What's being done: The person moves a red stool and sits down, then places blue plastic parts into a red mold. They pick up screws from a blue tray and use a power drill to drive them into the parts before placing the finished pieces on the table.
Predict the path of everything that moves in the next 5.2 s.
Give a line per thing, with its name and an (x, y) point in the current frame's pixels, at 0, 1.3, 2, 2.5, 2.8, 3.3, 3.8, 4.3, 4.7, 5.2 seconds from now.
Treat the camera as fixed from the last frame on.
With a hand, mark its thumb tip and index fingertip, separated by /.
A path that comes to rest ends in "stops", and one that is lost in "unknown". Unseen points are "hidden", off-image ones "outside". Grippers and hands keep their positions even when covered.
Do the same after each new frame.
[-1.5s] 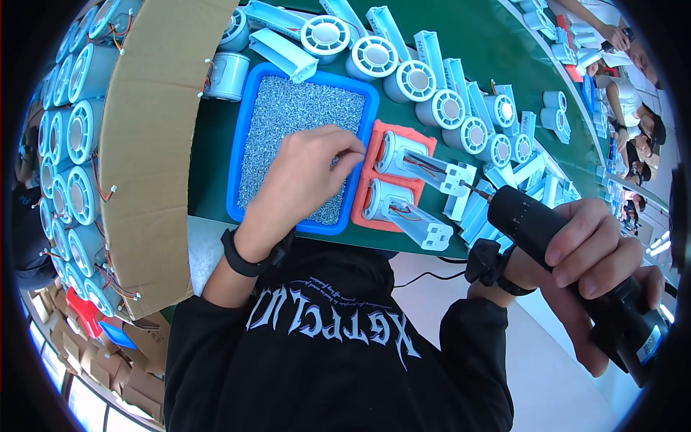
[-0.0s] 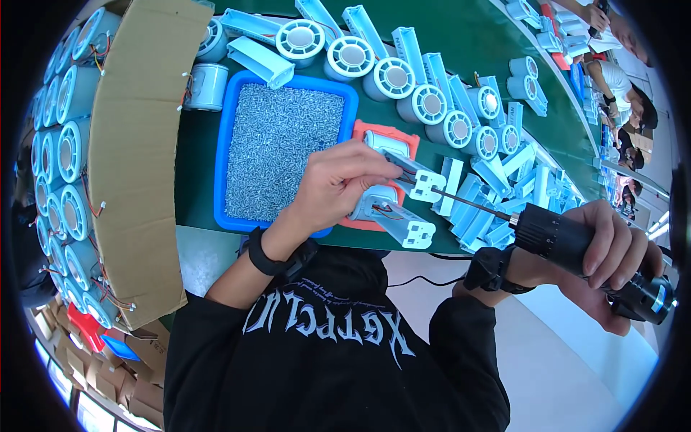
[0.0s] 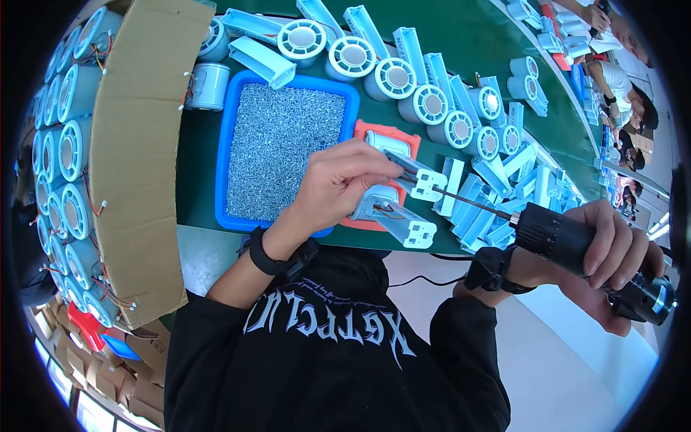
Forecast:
black electric screwdriver: (583, 254) (578, 257) (544, 263) (538, 257) (606, 297) (439, 176) (413, 176) (414, 199) (406, 205) (396, 217)
light blue handheld fan body: (406, 167) (399, 163) (403, 171) (399, 174) (401, 163) (397, 156) (362, 124) hidden hidden hidden
light blue handheld fan body: (391, 216) (391, 216) (391, 216) (391, 216) (391, 216) (387, 212) (343, 173) outside hidden outside
left hand: (377, 176)/(394, 171) (383, 179)/(389, 162) (381, 178)/(396, 149) (380, 177)/(393, 152) (381, 173)/(394, 147) (371, 222)/(384, 189) (354, 182)/(353, 146) unknown
right hand: (619, 336)/(651, 273) (611, 350)/(646, 287) (564, 388)/(635, 308) (568, 368)/(613, 301) unknown

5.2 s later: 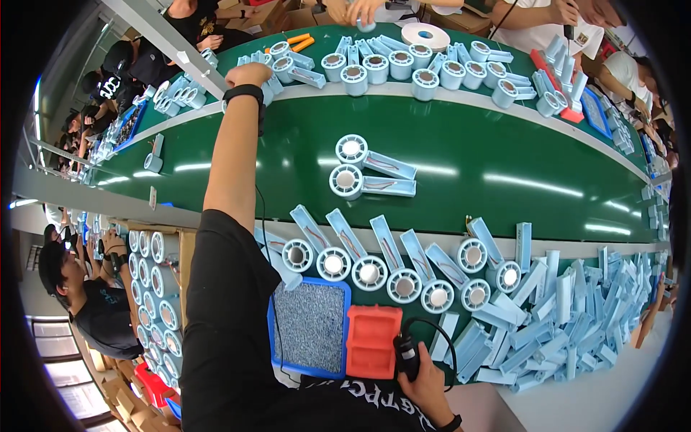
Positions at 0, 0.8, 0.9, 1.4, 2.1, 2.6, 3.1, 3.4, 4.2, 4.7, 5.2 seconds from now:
black electric screwdriver: (409, 360) (410, 357) (411, 356) (407, 354) (403, 373) (400, 391) stops
light blue handheld fan body: (251, 245) (251, 245) (251, 245) (251, 245) (251, 245) (251, 245) (251, 245) (269, 228) (241, 211) (381, 397) (367, 377)
light blue handheld fan body: (293, 252) (293, 252) (293, 252) (293, 252) (293, 252) (293, 252) (293, 252) (293, 252) (300, 235) (400, 334) (372, 328)
left hand: (263, 74)/(253, 74) (245, 58)/(235, 55) (234, 55)/(228, 58) outside/(169, 431) (342, 271)/(336, 240) (243, 240)/(232, 217) (239, 221)/(235, 201) (253, 238)/(249, 221) (243, 195)/(223, 162) (364, 397)/(363, 401) (371, 374)/(370, 370)
right hand: (401, 373)/(423, 342) (403, 373)/(425, 340) (404, 368)/(427, 337) (404, 355)/(419, 326) (416, 376)/(424, 348) (528, 281)/(538, 230) (418, 299)/(398, 246) (337, 269)/(318, 234) (298, 243)/(290, 206) (382, 337)/(414, 322) (379, 341)/(377, 322)

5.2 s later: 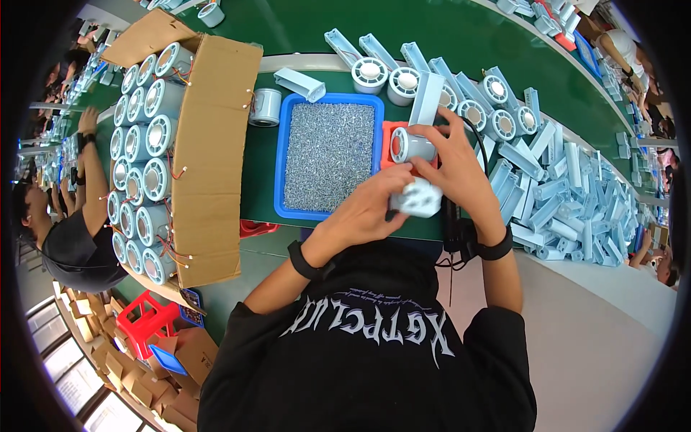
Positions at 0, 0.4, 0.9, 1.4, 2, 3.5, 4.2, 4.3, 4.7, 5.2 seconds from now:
black electric screwdriver: (451, 221) (451, 221) (451, 221) (451, 221) (451, 221) (451, 221) (526, 219) (575, 251) (630, 262) (598, 246)
light blue handheld fan body: (412, 197) (414, 180) (412, 189) (412, 185) (412, 185) (412, 185) (412, 185) (412, 185) (417, 187) (422, 190)
light blue plastic handle shell: (300, 84) (300, 84) (300, 84) (295, 80) (539, 202) hidden hidden hidden hidden hidden
left hand: (406, 214)/(414, 190) (400, 206)/(407, 169) (387, 200)/(405, 174) (298, 101)/(316, 80) (477, 254)/(502, 155) (349, 178)/(347, 169) (365, 186)/(363, 179) (384, 189)/(382, 183) (401, 192)/(404, 186) (410, 196)/(415, 187)
right hand: (418, 159)/(417, 129) (411, 167)/(403, 146) (421, 160)/(427, 133) (423, 162)/(424, 137) (475, 215)/(516, 177) (515, 207)/(523, 187) (512, 228)/(533, 181) (604, 285)/(625, 214) unknown

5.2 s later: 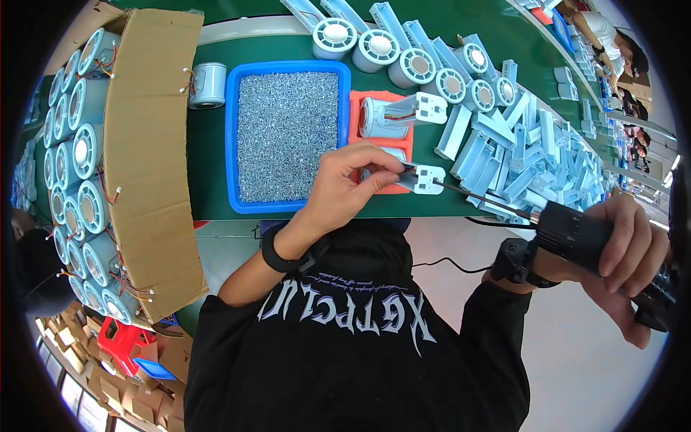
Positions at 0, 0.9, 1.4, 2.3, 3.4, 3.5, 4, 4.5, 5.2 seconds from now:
black electric screwdriver: (599, 254) (563, 248) (551, 238) (585, 242) (589, 229) (588, 232) (588, 234) (561, 250) (547, 246)
left hand: (388, 177)/(395, 168) (329, 169)/(332, 160) (315, 161)/(318, 157) (378, 171)/(389, 165) (383, 177)/(390, 171) (383, 177)/(390, 171) (384, 180)/(391, 173) (314, 167)/(317, 158) (353, 157)/(364, 147)
right hand: (630, 352)/(649, 294) (590, 357)/(644, 270) (579, 361)/(648, 252) (617, 340)/(657, 275) (620, 304)/(660, 232) (617, 307)/(661, 234) (619, 307)/(659, 237) (589, 357)/(645, 283) (568, 359)/(637, 272)

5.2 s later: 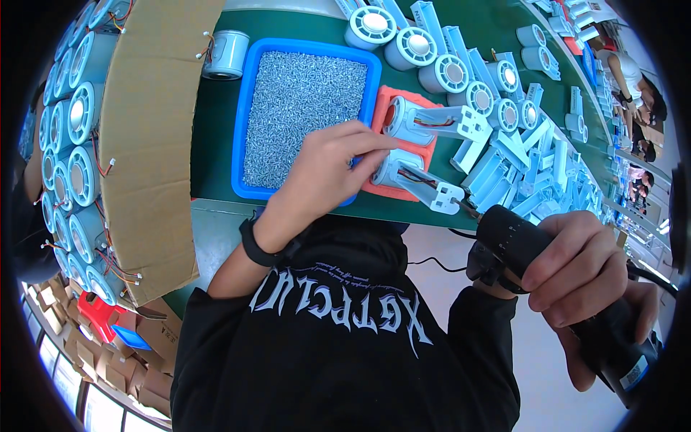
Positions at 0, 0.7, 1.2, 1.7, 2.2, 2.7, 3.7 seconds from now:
black electric screwdriver: (564, 289) (584, 286) (588, 274) (568, 288) (559, 296) (558, 299) (627, 284)
left hand: (371, 155)/(384, 147) (387, 169)/(393, 162) (390, 183)/(398, 175) (329, 165)/(333, 153) (326, 149)/(331, 141) (376, 166)/(385, 152) (403, 146)/(411, 133)
right hand: (557, 392)/(636, 332) (591, 366)/(644, 315) (604, 350)/(648, 293) (573, 384)/(637, 329) (563, 389)/(626, 342) (562, 392)/(623, 345) unknown

